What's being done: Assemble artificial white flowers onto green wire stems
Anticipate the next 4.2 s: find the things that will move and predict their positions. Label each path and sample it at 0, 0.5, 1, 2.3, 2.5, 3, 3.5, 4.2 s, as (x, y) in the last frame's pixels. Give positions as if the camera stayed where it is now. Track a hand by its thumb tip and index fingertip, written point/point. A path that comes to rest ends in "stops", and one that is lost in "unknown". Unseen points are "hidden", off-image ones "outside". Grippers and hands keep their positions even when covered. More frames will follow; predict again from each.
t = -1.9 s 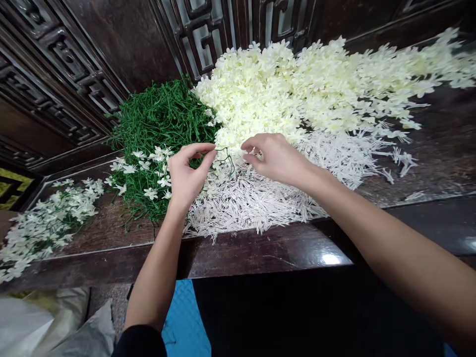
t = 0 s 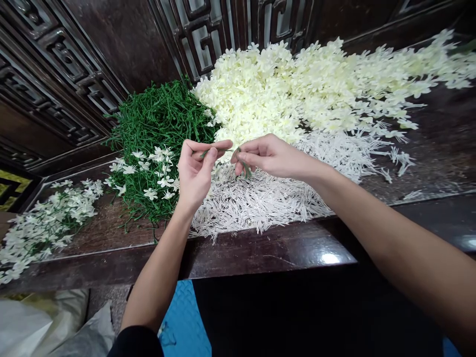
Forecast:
green branched wire stem: (239, 162) (236, 167) (239, 168) (238, 169) stops
left hand: (219, 147)/(211, 152) (209, 144)/(204, 138) (236, 163)/(232, 158) (225, 172)/(227, 170) (223, 162)/(226, 164) (231, 159)/(229, 157) stops
right hand: (232, 162)/(237, 173) (254, 173)/(239, 169) (245, 147)/(241, 146) (262, 167)/(251, 167) (261, 161)/(249, 162) (243, 148)/(242, 144) (233, 158)/(240, 151) (233, 160)/(241, 158)

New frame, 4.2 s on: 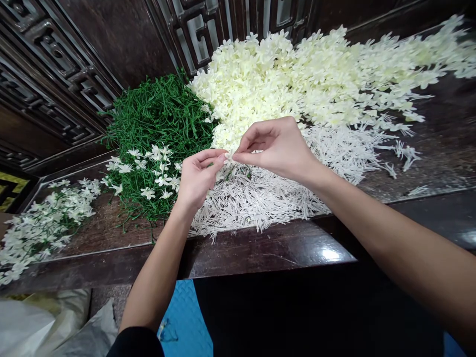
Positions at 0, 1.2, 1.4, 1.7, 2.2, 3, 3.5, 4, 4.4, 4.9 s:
left hand: (229, 157)/(230, 155) (232, 160)/(227, 151) (232, 164)/(229, 153) (232, 161)/(225, 151) (227, 157)/(230, 150) (230, 156)/(233, 160) (233, 158)/(235, 166) stops
right hand: (231, 158)/(239, 155) (231, 174)/(227, 143) (225, 167)/(226, 162) (226, 165)/(231, 163) (230, 158)/(238, 157) (230, 160)/(235, 160) (234, 158)/(235, 163) (235, 157)/(235, 160) (235, 158)/(233, 164) (236, 160)/(236, 166)

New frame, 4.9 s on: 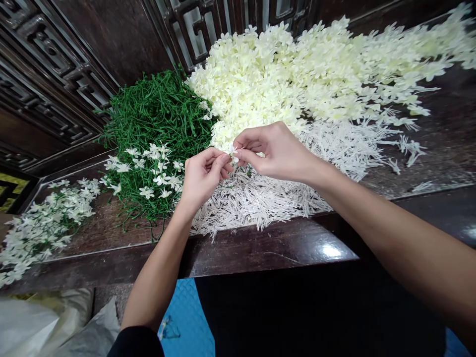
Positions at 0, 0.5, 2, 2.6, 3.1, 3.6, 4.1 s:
left hand: (231, 155)/(230, 165) (229, 156)/(230, 166) (239, 160)/(238, 173) (233, 154)/(232, 162) (232, 155)/(232, 166) (230, 158)/(230, 168) (229, 161)/(230, 171)

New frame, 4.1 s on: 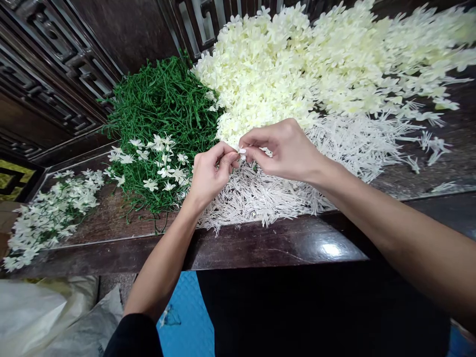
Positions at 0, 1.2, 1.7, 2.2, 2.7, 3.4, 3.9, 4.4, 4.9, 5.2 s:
green branched wire stem: (244, 165) (242, 158) (242, 154) (240, 152) (230, 152) (239, 155) (240, 157) (243, 156) stops
white artificial flower: (242, 153) (240, 144) (241, 143) (234, 133) (204, 152) (212, 158) (209, 158) stops
white artificial flower: hidden hidden hidden hidden hidden (254, 131) (241, 146) stops
left hand: (235, 154)/(236, 165) (232, 145)/(235, 144) (233, 148)/(238, 147) (237, 145)/(226, 150) (236, 149)/(213, 137) (241, 157)/(237, 153) (241, 150)/(237, 148) (237, 151)/(234, 153) (235, 152)/(237, 146) (234, 153)/(235, 144)
right hand: (247, 152)/(245, 164) (234, 158)/(228, 109) (242, 143)/(240, 147) (254, 127)/(249, 131) (256, 145)/(244, 151) (254, 137)/(247, 138) (240, 154)/(238, 149) (267, 157)/(255, 155) (272, 151)/(254, 147) (265, 141)/(250, 141)

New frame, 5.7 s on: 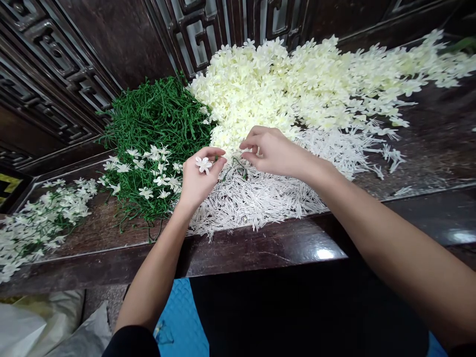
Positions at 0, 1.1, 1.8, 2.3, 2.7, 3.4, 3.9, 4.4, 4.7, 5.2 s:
white artificial flower: (203, 165) (223, 176) (206, 165) (211, 163) (213, 164) (204, 162) (203, 161) (222, 175) (223, 176) (219, 169)
white artificial flower: (229, 156) (235, 154) (231, 155) (230, 161) (230, 158) (229, 159) (234, 167) (237, 170) (237, 172) (235, 169)
left hand: (224, 160)/(225, 157) (221, 176)/(231, 159) (230, 161)/(228, 160) (223, 158)/(225, 164) (230, 160)/(228, 165) (229, 158)/(229, 159) (228, 161)/(228, 159) (222, 174)/(231, 174) (219, 177)/(232, 173) (229, 167)/(233, 166)
right hand: (242, 156)/(237, 154) (246, 152)/(232, 149) (229, 161)/(224, 158) (230, 161)/(228, 163) (229, 167)/(232, 168) (226, 167)/(229, 164) (230, 155)/(236, 145) (237, 165)/(236, 160) (242, 167)/(236, 165) (237, 167)/(234, 164)

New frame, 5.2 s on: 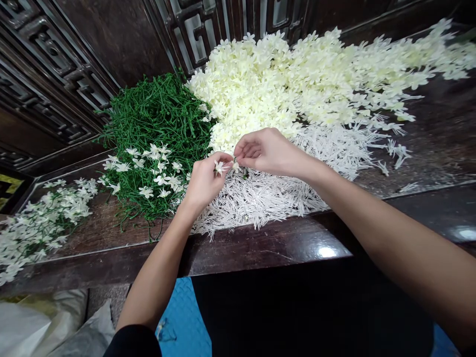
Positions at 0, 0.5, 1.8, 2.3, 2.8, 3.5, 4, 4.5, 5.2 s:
green branched wire stem: (236, 165) (235, 165) (236, 165) (224, 165) (221, 166) (221, 163) (223, 164) (219, 158) (222, 159)
white artificial flower: (219, 168) (212, 162) (206, 161) (197, 158) (196, 158) (195, 157) (195, 159) (196, 155) (202, 161)
white artificial flower: (236, 167) (233, 156) (231, 158) (228, 156) (227, 153) (227, 153) (227, 154) (230, 153) (230, 151)
left hand: (229, 165)/(234, 164) (233, 163)/(232, 158) (231, 157)/(231, 158) (229, 159)/(222, 152) (230, 159)/(221, 151) (230, 159)/(220, 150) (230, 157)/(222, 150) (225, 155)/(206, 142) (231, 158)/(216, 150)
right hand: (238, 165)/(235, 162) (235, 159)/(233, 155) (233, 156)/(233, 154) (231, 154)/(230, 151) (230, 152)/(233, 148) (229, 156)/(229, 149) (225, 160)/(222, 160) (232, 155)/(232, 157) (225, 156)/(229, 157)

